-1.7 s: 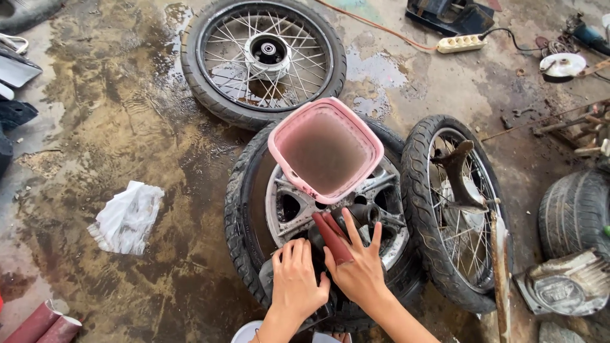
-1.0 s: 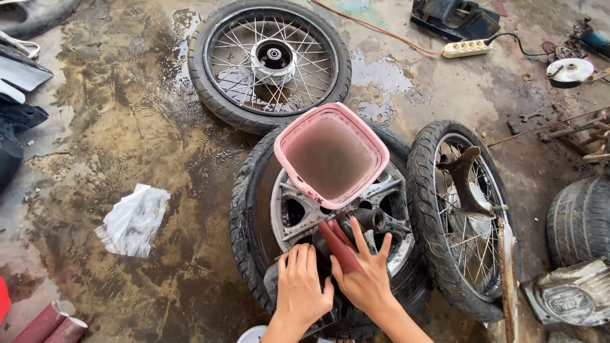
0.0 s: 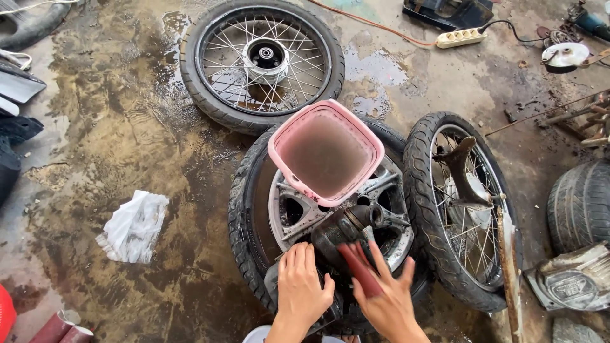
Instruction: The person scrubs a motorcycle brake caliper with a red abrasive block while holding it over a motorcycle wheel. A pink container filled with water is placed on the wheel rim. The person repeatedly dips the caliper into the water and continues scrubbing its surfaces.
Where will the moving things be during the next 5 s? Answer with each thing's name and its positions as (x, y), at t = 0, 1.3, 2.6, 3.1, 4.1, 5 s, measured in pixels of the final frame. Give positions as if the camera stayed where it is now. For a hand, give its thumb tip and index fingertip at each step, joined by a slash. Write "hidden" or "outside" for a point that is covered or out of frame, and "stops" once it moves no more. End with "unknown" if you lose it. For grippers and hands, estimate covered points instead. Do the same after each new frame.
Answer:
red folded sandpaper: (361, 270) (335, 242) (379, 301) (369, 286) (377, 300) (348, 262)
right hand: (357, 282)/(349, 255) (332, 252)/(319, 225) (375, 312)/(369, 292) (366, 296)/(355, 266) (371, 311)/(363, 285) (341, 270)/(338, 245)

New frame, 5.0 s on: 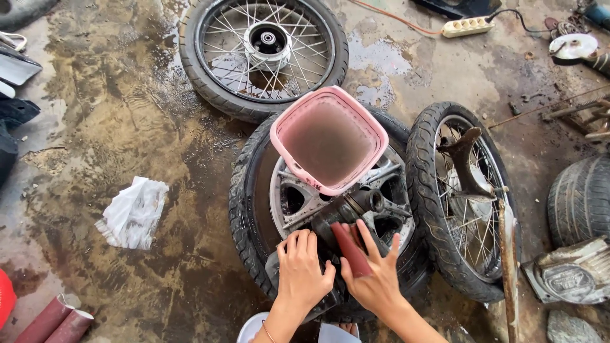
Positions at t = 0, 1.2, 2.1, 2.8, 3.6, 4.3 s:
red folded sandpaper: (350, 250) (372, 276) (381, 283) (354, 254) (340, 237) (432, 254)
right hand: (343, 258)/(340, 233) (373, 283)/(352, 255) (377, 291)/(365, 264) (349, 263)/(338, 236) (335, 244)/(323, 221) (425, 259)/(430, 241)

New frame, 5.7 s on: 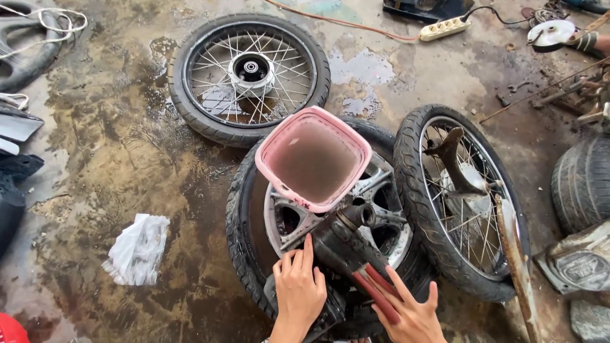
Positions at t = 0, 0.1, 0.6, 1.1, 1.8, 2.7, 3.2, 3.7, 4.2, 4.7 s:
red folded sandpaper: (377, 293) (365, 280) (366, 279) (362, 272) (358, 271) (401, 282) (388, 266) (373, 240) (366, 229) (371, 242)
left hand: (316, 269)/(309, 236) (317, 269)/(308, 235) (315, 266)/(306, 233) (314, 266)/(306, 233) (314, 265)/(306, 234) (314, 257)/(302, 230) (331, 248)/(305, 232) stops
right hand: (376, 304)/(367, 284) (361, 294)/(352, 270) (362, 292)/(353, 270) (351, 288)/(343, 258) (354, 283)/(341, 259) (391, 296)/(391, 274) (384, 275)/(380, 260) (373, 242)/(363, 241) (368, 226)/(355, 225) (362, 253)/(355, 250)

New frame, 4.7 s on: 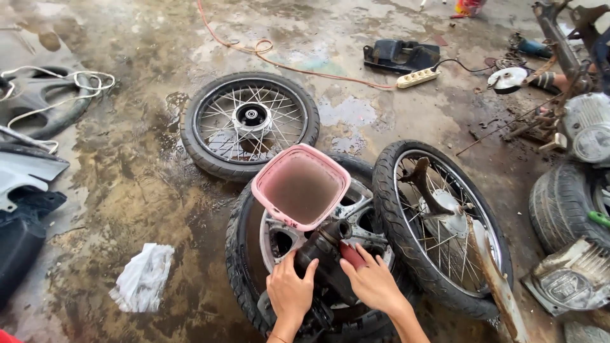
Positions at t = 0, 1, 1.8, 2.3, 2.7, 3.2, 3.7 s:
red folded sandpaper: (352, 255) (347, 244) (351, 248) (353, 243) (353, 246) (349, 250) (360, 261)
right hand: (343, 263)/(340, 265) (345, 239)/(343, 243) (345, 247)/(346, 243) (339, 232)/(345, 244) (337, 239)/(335, 246) (331, 249)/(341, 244) (334, 271)/(352, 250)

